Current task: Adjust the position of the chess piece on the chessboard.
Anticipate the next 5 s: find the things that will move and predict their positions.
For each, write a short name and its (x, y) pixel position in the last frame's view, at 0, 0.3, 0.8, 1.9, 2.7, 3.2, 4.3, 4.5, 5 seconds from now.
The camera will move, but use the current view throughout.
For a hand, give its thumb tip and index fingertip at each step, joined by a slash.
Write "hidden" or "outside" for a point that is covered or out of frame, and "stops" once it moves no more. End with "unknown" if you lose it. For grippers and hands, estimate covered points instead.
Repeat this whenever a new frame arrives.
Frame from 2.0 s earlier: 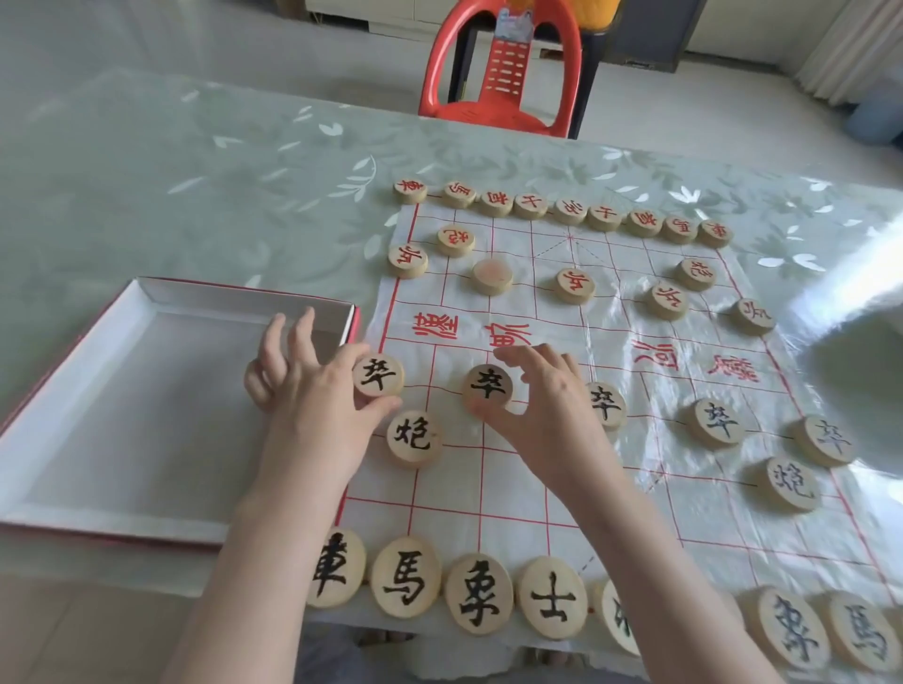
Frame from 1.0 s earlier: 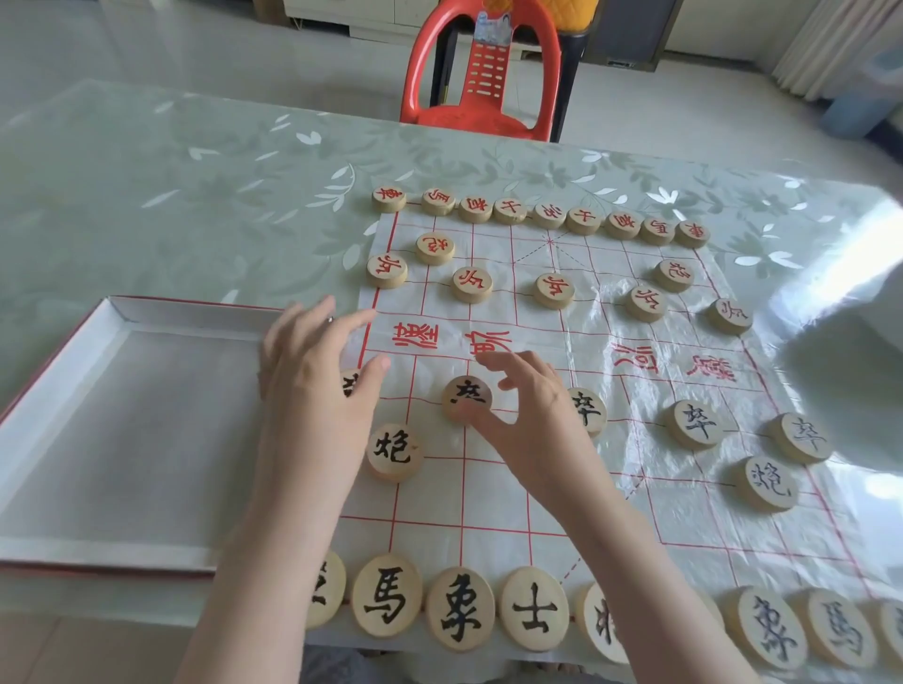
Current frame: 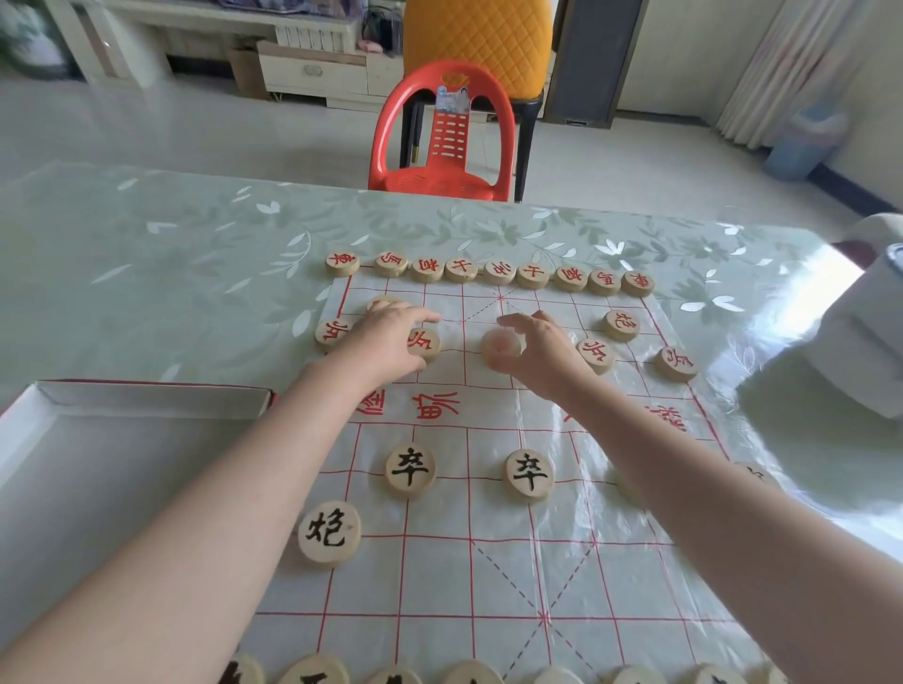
left hand: (428, 359)/(437, 309) (452, 346)/(411, 311) (431, 346)/(427, 307) (365, 329)/(349, 298) (343, 345)/(341, 307) (382, 336)/(380, 298) (610, 366)/(590, 329) (606, 363)/(594, 328) (608, 362)/(596, 324)
right hand: (486, 350)/(498, 312) (493, 351)/(503, 324) (495, 345)/(504, 325) (474, 350)/(482, 309) (415, 352)/(431, 319) (476, 350)/(488, 317) (664, 366)/(689, 336) (676, 358)/(690, 338) (666, 360)/(688, 337)

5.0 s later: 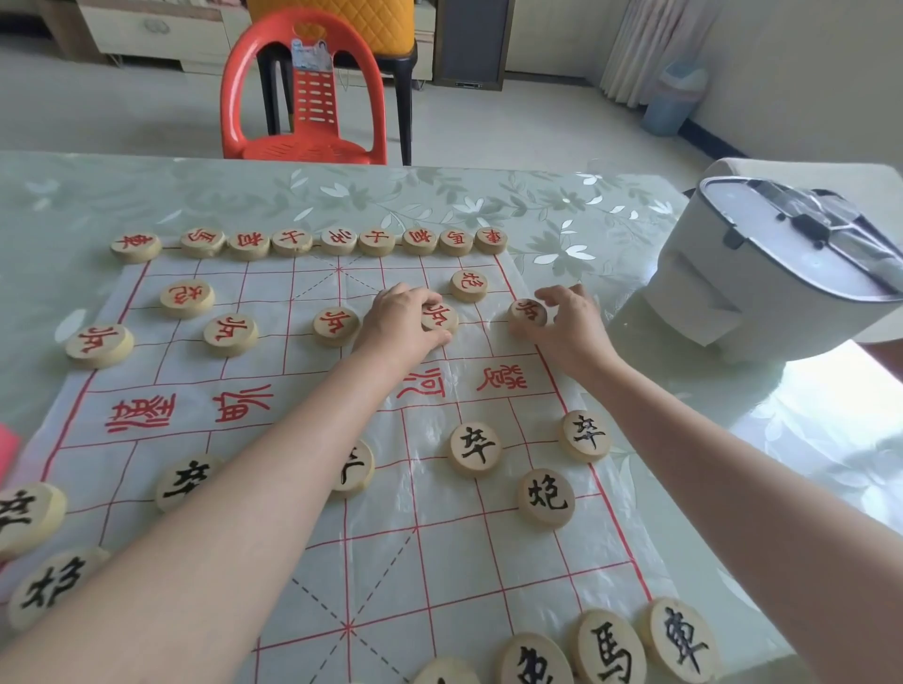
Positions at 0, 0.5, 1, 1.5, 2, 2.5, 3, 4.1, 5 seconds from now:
left hand: (450, 326)/(438, 286) (246, 281)/(253, 246) (188, 308)/(169, 271) (206, 311)/(189, 270) (199, 317)/(180, 267) (193, 315)/(179, 266) (111, 295)/(103, 249) (160, 237)/(120, 237) (164, 243)/(144, 217)
right hand: (512, 317)/(535, 290) (456, 284)/(454, 255) (450, 287)/(468, 263) (458, 301)/(471, 267) (459, 302)/(471, 269) (458, 300)/(472, 269) (439, 269)/(440, 237) (184, 239)/(191, 212) (175, 246)/(211, 221)

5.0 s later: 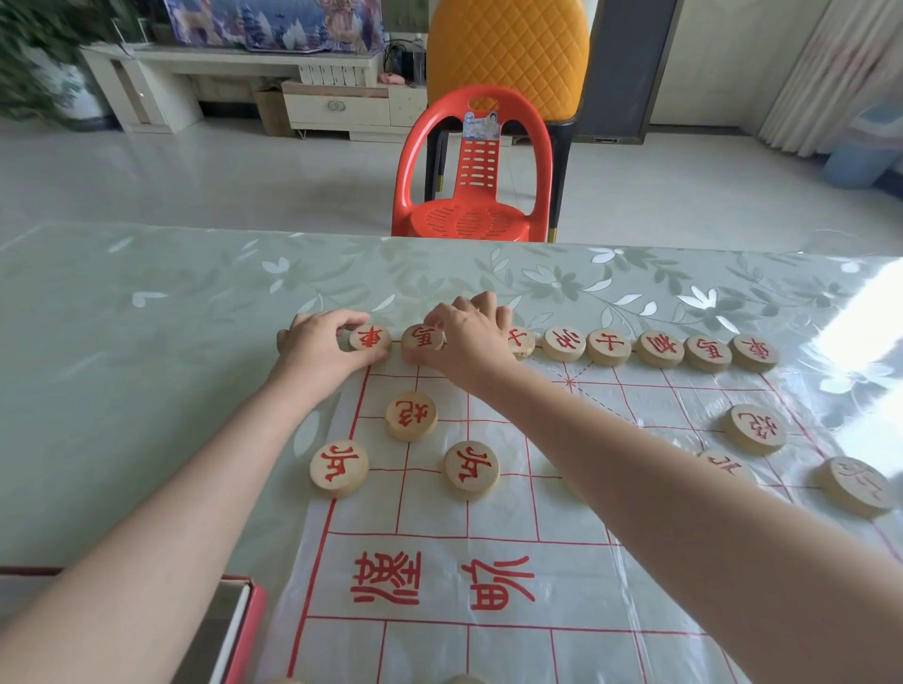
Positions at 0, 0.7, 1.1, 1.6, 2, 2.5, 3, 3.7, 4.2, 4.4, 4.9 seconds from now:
left hand: (393, 343)/(373, 311) (484, 354)/(467, 306) (491, 338)/(478, 313) (508, 345)/(497, 294) (590, 343)/(561, 303) (582, 343)/(568, 318) (575, 356)/(563, 314) (682, 352)/(655, 307) (688, 349)/(653, 326) (689, 353)/(651, 311) (680, 356)/(660, 323)
right hand: (400, 345)/(428, 314) (522, 357)/(523, 309) (503, 346)/(510, 317) (607, 341)/(613, 302) (595, 352)/(605, 313) (595, 346)/(602, 318) (597, 353)/(602, 315) (714, 352)/(716, 312) (692, 361)/(702, 316) (751, 351)/(763, 315) (743, 364)/(748, 329)

